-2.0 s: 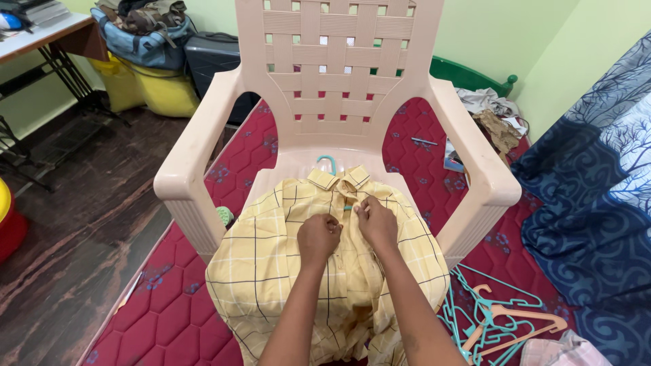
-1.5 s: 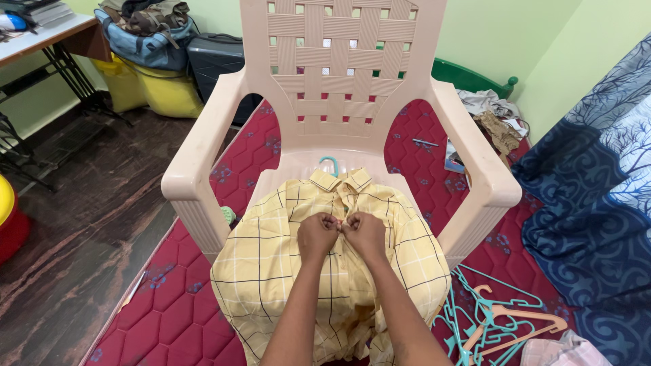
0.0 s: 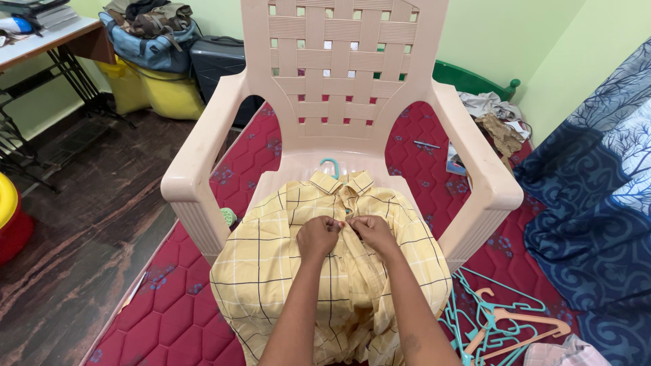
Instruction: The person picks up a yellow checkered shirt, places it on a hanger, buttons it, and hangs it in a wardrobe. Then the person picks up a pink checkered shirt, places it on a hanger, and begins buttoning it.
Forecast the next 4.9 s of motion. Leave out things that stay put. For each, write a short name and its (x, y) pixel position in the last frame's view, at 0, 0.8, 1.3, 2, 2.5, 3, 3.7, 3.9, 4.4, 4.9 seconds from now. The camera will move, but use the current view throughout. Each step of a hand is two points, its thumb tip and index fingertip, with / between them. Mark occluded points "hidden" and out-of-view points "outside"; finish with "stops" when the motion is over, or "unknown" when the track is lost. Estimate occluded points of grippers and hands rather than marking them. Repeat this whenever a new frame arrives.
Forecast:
yellow checkered shirt: (336, 267) (337, 271) (337, 275) (331, 276) (329, 282) stops
left hand: (340, 224)/(336, 227) (343, 224)/(334, 219) (338, 223)/(326, 218) (327, 211)/(315, 206) (332, 261)/(329, 260) (330, 249)/(329, 249) stops
right hand: (352, 222)/(345, 225) (346, 228)/(349, 224) (341, 233)/(352, 230) (337, 268)/(348, 268) (337, 251)/(346, 256) (341, 256)/(345, 257) (342, 251)/(345, 248) (344, 249)/(348, 245) (343, 248)/(345, 244) (343, 248)/(341, 247)

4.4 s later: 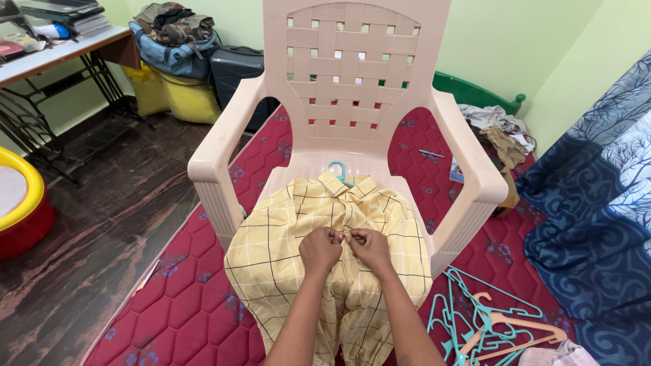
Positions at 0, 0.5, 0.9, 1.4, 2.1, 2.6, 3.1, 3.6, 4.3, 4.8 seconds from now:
left hand: (340, 235)/(337, 239) (338, 236)/(336, 239) (346, 233)/(334, 248) (342, 226)/(337, 240) (335, 218)/(322, 197) (330, 250)/(326, 244) (333, 237)/(328, 238) (329, 234)/(325, 238) (331, 238)/(327, 241) (331, 239)/(327, 241)
right hand: (347, 238)/(349, 236) (347, 238)/(346, 238) (343, 236)/(344, 240) (345, 231)/(345, 234) (340, 235)/(344, 234) (338, 247)/(344, 244) (340, 238)/(347, 238) (333, 236)/(340, 235) (337, 237)/(338, 236) (338, 240)/(335, 238)

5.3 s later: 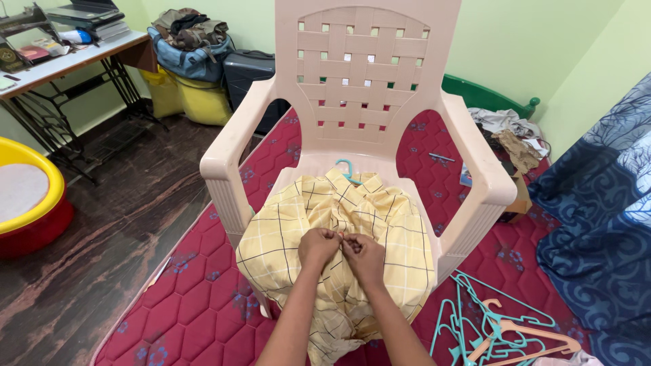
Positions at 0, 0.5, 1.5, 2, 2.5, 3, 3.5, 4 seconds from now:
yellow checkered shirt: (340, 264) (341, 265) (339, 251) (336, 240) (344, 241) stops
left hand: (341, 235)/(336, 240) (342, 236)/(331, 231) (335, 242)/(324, 206) (291, 177)/(297, 172) (343, 223)/(348, 215) (335, 225)/(330, 224) (339, 225)/(332, 226) (340, 228)/(336, 227)
right hand: (343, 241)/(347, 238) (347, 236)/(346, 237) (343, 234)/(352, 234) (371, 209)/(373, 198) (361, 221)/(370, 208) (357, 221)/(364, 218) (363, 231)/(371, 229) (362, 223)/(369, 229)

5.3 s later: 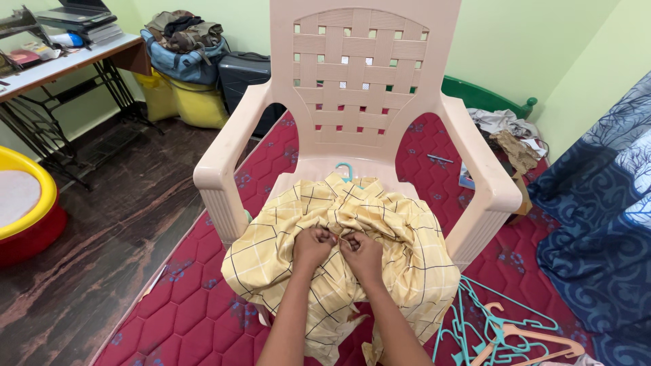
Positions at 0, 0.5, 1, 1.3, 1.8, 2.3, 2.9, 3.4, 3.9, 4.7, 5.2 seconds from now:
yellow checkered shirt: (341, 259) (342, 260) (343, 262) (342, 262) (344, 263) (338, 261) (347, 254) (347, 251) (351, 250) stops
left hand: (335, 240)/(332, 240) (340, 239)/(335, 241) (339, 239)/(334, 241) (344, 240)/(337, 239) (339, 235)/(330, 227) (333, 212)/(325, 209) (322, 227)/(331, 223) (326, 224)/(324, 207) (351, 237)/(349, 233) (335, 244)/(342, 240) (355, 250)/(347, 247)
right hand: (342, 242)/(344, 241) (345, 240)/(346, 239) (346, 241)/(345, 240) (344, 244)/(346, 241) (346, 243)/(347, 240) (339, 266)/(351, 263) (372, 216)/(376, 219) (364, 229)/(379, 233) (370, 233)/(369, 233) (367, 238)/(377, 244) (365, 253)/(371, 252)

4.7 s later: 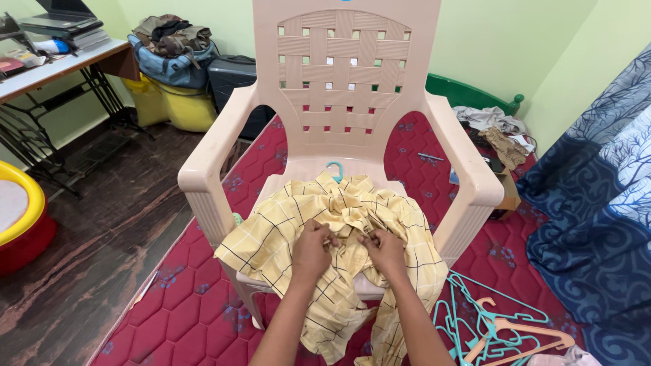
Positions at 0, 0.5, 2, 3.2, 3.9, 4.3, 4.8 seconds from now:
yellow checkered shirt: (344, 252) (345, 250) (343, 251) (342, 248) (344, 251) (340, 251) (351, 241)
left hand: (327, 245)/(334, 241) (348, 250)/(339, 248) (347, 246)/(342, 249) (347, 243)/(343, 249) (347, 240)/(342, 245) (338, 213)/(334, 216) (368, 227)/(354, 196)
right hand: (359, 238)/(370, 244) (358, 253)/(364, 252) (352, 249)/(355, 247) (350, 252)/(353, 249) (354, 244)/(357, 242) (340, 256)/(353, 251) (378, 202)/(376, 201)

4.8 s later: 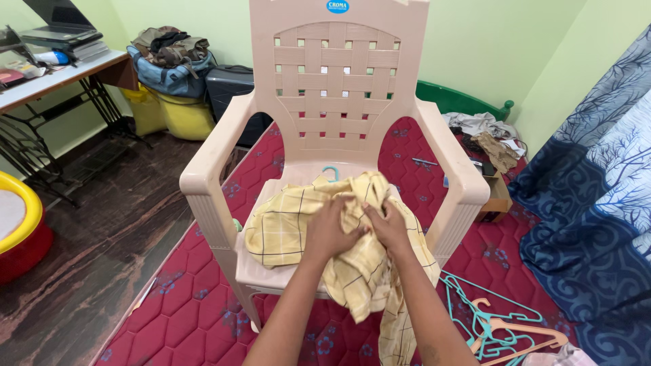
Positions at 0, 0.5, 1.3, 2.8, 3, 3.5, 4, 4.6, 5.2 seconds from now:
yellow checkered shirt: (346, 242) (344, 235) (343, 240) (343, 260) (354, 263) (379, 286) (498, 347) outside outside
teal plastic hanger: (334, 174) (334, 174) (334, 174) (354, 173) (377, 162) (440, 157) (613, 202) outside hidden
left hand: (362, 228)/(348, 198) (292, 216)/(299, 205) (349, 247)/(345, 238) (337, 250)/(333, 241) (346, 192)/(332, 181) (390, 183)/(379, 155) (529, 226)/(505, 190) outside outside
right hand: (371, 203)/(370, 202) (399, 194)/(394, 199) (362, 234)/(364, 232) (382, 205)/(390, 192) (412, 203)/(421, 182) (497, 231)/(509, 203) outside outside unknown

